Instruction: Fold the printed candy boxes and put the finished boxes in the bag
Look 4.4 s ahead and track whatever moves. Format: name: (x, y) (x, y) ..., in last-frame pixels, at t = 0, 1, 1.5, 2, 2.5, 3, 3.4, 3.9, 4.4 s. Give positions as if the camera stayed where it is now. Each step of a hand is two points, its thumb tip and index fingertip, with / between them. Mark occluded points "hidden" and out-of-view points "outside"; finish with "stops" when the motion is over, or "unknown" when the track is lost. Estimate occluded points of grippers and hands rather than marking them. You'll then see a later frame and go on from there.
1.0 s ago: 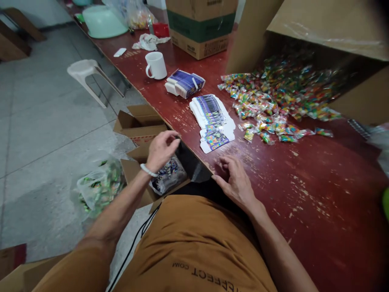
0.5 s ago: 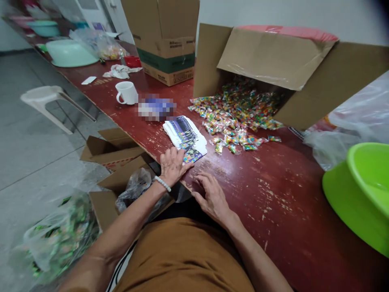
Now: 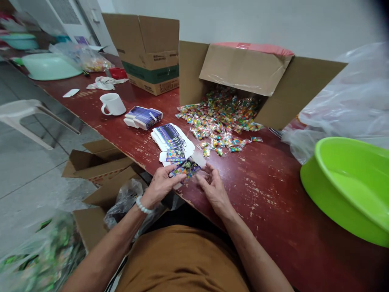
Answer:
printed purple candy box: (187, 169) (194, 189) (191, 197) (193, 190) (198, 188) (200, 188) (196, 199) (191, 200) (193, 194)
left hand: (187, 176)/(185, 176) (200, 203)/(203, 204) (204, 192)/(196, 210) (206, 194)/(200, 197) (203, 189)/(200, 191) (198, 186)/(190, 170) (196, 184)/(193, 184) (193, 177)/(201, 185) (189, 173)/(204, 191)
right hand: (197, 176)/(202, 166) (197, 188)/(200, 175) (200, 195)/(199, 195) (199, 184)/(192, 183) (204, 177)/(200, 175) (202, 182)/(206, 172) (201, 180)/(202, 183) unknown

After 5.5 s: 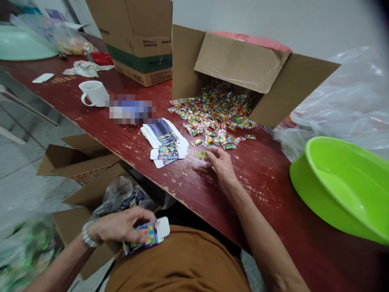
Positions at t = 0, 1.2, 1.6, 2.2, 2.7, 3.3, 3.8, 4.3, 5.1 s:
printed purple candy box: (146, 235) (172, 208) (172, 206) (171, 205) hidden hidden hidden hidden hidden
printed purple candy box: (167, 154) (167, 154) (167, 154) (167, 154) (167, 154) (168, 152) (183, 173) (182, 197) (190, 187)
left hand: (151, 235)/(157, 226) (178, 186)/(181, 189) (168, 174)/(190, 177) (175, 181)/(183, 179) (107, 187)/(109, 182) (168, 157)/(159, 149) (183, 187)/(169, 168) (184, 215)/(194, 207) (190, 187)/(178, 168)
right hand: (205, 151)/(204, 152) (179, 190)/(179, 190) (178, 189)/(180, 192) (165, 224)/(170, 192) (187, 190)/(192, 175) (192, 184)/(192, 177) (197, 170)/(196, 166) (189, 188)/(184, 178) (197, 176)/(201, 164)

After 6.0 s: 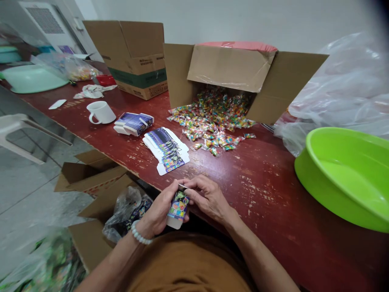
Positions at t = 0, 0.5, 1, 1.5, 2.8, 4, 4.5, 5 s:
printed purple candy box: (178, 206) (180, 200) (184, 212) (155, 225) (173, 212) hidden hidden hidden
printed purple candy box: (173, 163) (173, 163) (173, 163) (173, 163) (173, 163) (173, 163) (172, 163) (173, 205)
left hand: (181, 180)/(191, 182) (180, 175)/(192, 178) (183, 197)/(186, 195) (160, 229)/(163, 223) (175, 181)/(186, 184) (141, 184)/(138, 177) (165, 168)/(161, 166) (164, 206)/(187, 213)
right hand: (187, 190)/(185, 193) (186, 184)/(186, 187) (208, 159)/(208, 151) (215, 157)/(210, 157) (183, 196)/(180, 199) (193, 183)/(191, 175) (195, 180)/(195, 174) unknown

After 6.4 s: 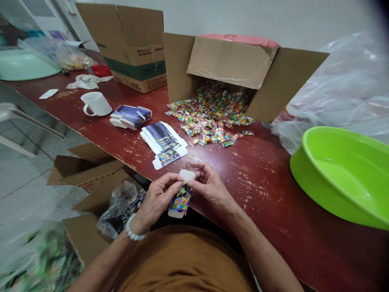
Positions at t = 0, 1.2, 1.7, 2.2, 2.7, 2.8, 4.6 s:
printed purple candy box: (181, 198) (176, 184) (163, 178) (177, 176) (183, 194) (180, 191) hidden
clear-wrapped colorful candy: hidden hidden (205, 140) (193, 164) (190, 175) hidden hidden
left hand: (184, 183)/(182, 182) (176, 164)/(184, 164) (174, 172)/(168, 164) (177, 179)/(171, 171) (191, 197)/(191, 179) (188, 190)/(190, 177) (124, 193)/(121, 188)
right hand: (186, 182)/(189, 175) (188, 167)/(183, 164) (208, 141)/(205, 141) (194, 162)/(200, 162) (193, 170)/(192, 173) (195, 171)/(191, 173) (172, 199)/(178, 166)

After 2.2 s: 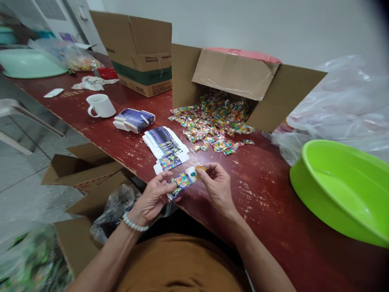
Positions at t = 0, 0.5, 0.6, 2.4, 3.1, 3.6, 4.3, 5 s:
printed purple candy box: (181, 183) (187, 201) (184, 198) hidden hidden hidden hidden hidden
printed purple candy box: (170, 162) (170, 162) (170, 162) (170, 162) (171, 161) (181, 200) (177, 198) (182, 204)
clear-wrapped colorful candy: (196, 171) (192, 182) hidden hidden hidden hidden hidden hidden
left hand: (180, 186)/(174, 177) (193, 206)/(194, 187) (191, 198)/(192, 184) (124, 197)/(121, 192) (172, 165)/(165, 158) (179, 208)/(188, 205) (192, 198)/(189, 199) (185, 189)/(185, 189)
right hand: (198, 170)/(203, 169) (196, 178)/(195, 181) (198, 179)/(194, 180) (173, 206)/(180, 172) (181, 199)/(181, 182) (188, 182)/(188, 175) (185, 189)/(185, 188) (190, 187)/(192, 182)

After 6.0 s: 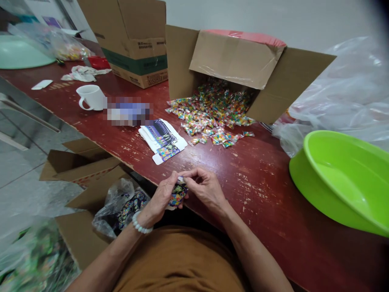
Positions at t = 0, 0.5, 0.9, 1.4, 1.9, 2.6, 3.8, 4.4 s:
printed purple candy box: (177, 194) (177, 199) (151, 227) (165, 192) (175, 194) (165, 202) (162, 205) (90, 205)
clear-wrapped colorful candy: hidden hidden hidden (194, 167) (182, 182) hidden hidden hidden
left hand: (180, 171)/(193, 178) (177, 183)/(181, 179) (155, 228)/(160, 216) (176, 192)/(178, 184) (180, 200)/(185, 187) (174, 173)/(183, 179) (170, 184)/(180, 175) (91, 197)/(100, 187)
right hand: (184, 178)/(183, 181) (187, 163)/(181, 158) (194, 149)/(190, 146) (195, 161)/(193, 156) (184, 177)/(182, 173) (178, 184)/(176, 188) (166, 215)/(169, 186) (168, 200)/(171, 179)

